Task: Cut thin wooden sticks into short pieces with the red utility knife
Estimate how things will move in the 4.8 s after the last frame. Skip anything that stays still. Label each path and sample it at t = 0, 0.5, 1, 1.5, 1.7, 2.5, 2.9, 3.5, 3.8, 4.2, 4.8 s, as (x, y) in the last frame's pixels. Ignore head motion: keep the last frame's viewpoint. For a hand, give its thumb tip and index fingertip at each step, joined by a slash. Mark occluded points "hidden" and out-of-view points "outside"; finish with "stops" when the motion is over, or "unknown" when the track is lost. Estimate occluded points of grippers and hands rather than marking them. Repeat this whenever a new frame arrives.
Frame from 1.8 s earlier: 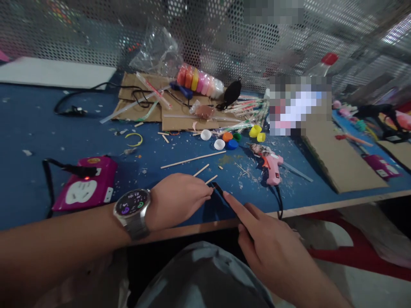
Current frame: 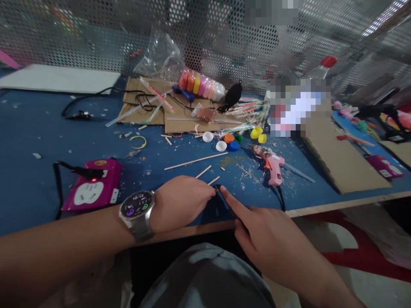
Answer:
left hand: (207, 197)/(210, 201) (206, 197)/(210, 200) (205, 196)/(206, 203) (206, 196)/(204, 203) (208, 195)/(208, 201) (210, 194)/(222, 168) (211, 194)/(221, 192) (208, 193)/(221, 192) (212, 193)/(220, 193) (211, 193)/(217, 195) (209, 192)/(213, 198)

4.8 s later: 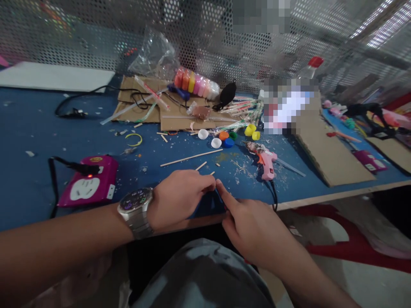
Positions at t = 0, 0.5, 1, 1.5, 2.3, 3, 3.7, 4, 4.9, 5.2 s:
red utility knife: (223, 201) (225, 205) (229, 207) (227, 201) (233, 214) (229, 203) (235, 216) (248, 181) (230, 149) (230, 149)
right hand: (232, 215)/(218, 184) (233, 220)/(219, 187) (235, 226)/(216, 192) (231, 218)/(215, 186) (242, 239)/(218, 196) (236, 220)/(215, 186) (234, 208)/(220, 175) (243, 176)/(235, 146) (217, 172)/(227, 178) (216, 173)/(223, 181)

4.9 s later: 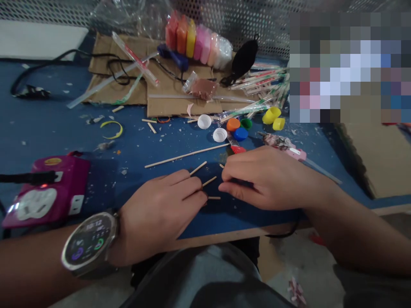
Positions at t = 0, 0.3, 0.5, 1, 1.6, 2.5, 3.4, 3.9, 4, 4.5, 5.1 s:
tiny wooden stick stub: hidden hidden hidden hidden hidden hidden (225, 198) (221, 196) (221, 196) (218, 194) (220, 189)
left hand: (203, 201)/(201, 206) (201, 194)/(199, 202) (205, 188)/(200, 198) (206, 189)/(205, 193) (214, 203)/(201, 216) (207, 198)/(201, 217) (214, 205)/(205, 205) (208, 194)/(203, 203) (208, 195)/(200, 208) (203, 192)/(201, 206) (208, 196)/(198, 211)
right hand: (218, 185)/(231, 189) (216, 187)/(226, 192) (216, 189)/(229, 193) (214, 197)/(225, 205) (216, 210)/(233, 229) (213, 198)/(230, 223) (230, 201)/(233, 231) (206, 200)/(226, 218) (207, 200)/(226, 218) (212, 202)/(226, 214) (213, 201)/(221, 216)

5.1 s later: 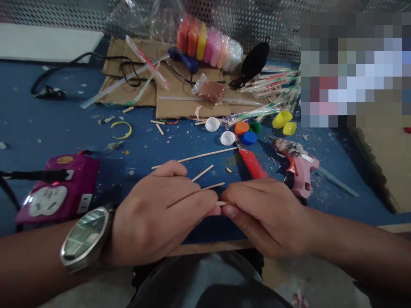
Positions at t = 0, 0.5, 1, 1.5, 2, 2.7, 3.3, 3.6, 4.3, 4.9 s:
short wooden stick: (218, 204) (212, 192) (209, 193) (202, 197) (201, 204) (197, 190) (210, 186) (209, 193) (209, 191) (213, 192)
tiny wooden stick stub: (229, 195) (231, 191) (232, 193) (225, 205) (221, 205) (217, 198) hidden hidden hidden (201, 167)
left hand: (217, 203)/(205, 217) (210, 193)/(211, 194) (210, 192)/(213, 193) (205, 196)/(205, 205) (204, 196)/(216, 203) (202, 189)/(208, 197) (197, 182)/(205, 188) (195, 189)/(205, 183) (199, 192)/(199, 196) (200, 189)/(201, 196)
right hand: (222, 208)/(228, 223) (225, 196)/(220, 199) (224, 199)/(219, 200) (216, 209)/(220, 217) (214, 209)/(216, 214) (220, 198)/(218, 203) (220, 181)/(214, 179) (221, 188)/(222, 191) (219, 187)/(220, 189) (227, 191)/(223, 190)

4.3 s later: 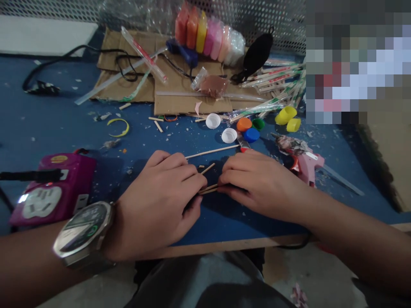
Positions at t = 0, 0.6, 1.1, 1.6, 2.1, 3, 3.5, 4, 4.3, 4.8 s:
left hand: (199, 191)/(200, 196) (200, 189)/(201, 195) (200, 189)/(202, 196) (204, 191)/(202, 198) (205, 189)/(200, 197) (206, 189)/(203, 198) (205, 189)/(204, 199) (206, 189)/(204, 198) (203, 183)/(206, 185) (197, 176)/(192, 183)
right hand: (220, 186)/(221, 189) (228, 190)/(224, 189) (228, 187)/(228, 192) (229, 185)/(226, 190) (232, 179)/(229, 185) (229, 191)/(227, 195) (229, 192)/(227, 193) (228, 190)/(228, 191) (227, 190)/(228, 189) (231, 172)/(232, 174)

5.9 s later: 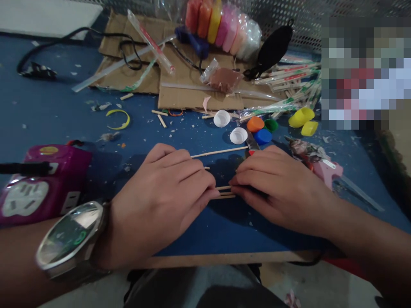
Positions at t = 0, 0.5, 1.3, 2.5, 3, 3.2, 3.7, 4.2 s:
short wooden stick: (223, 197) (223, 197) (215, 197) (216, 196) stops
short wooden stick: (224, 193) (224, 193) (216, 193) stops
left hand: (213, 184)/(209, 192) (203, 198)/(208, 192) (196, 188)/(205, 193) (199, 191)/(204, 201) (200, 190)/(205, 201) (200, 189)/(202, 198) (199, 187)/(203, 197) (199, 186)/(198, 196)
right hand: (236, 184)/(232, 189) (236, 184)/(232, 190) (232, 193)/(228, 192) stops

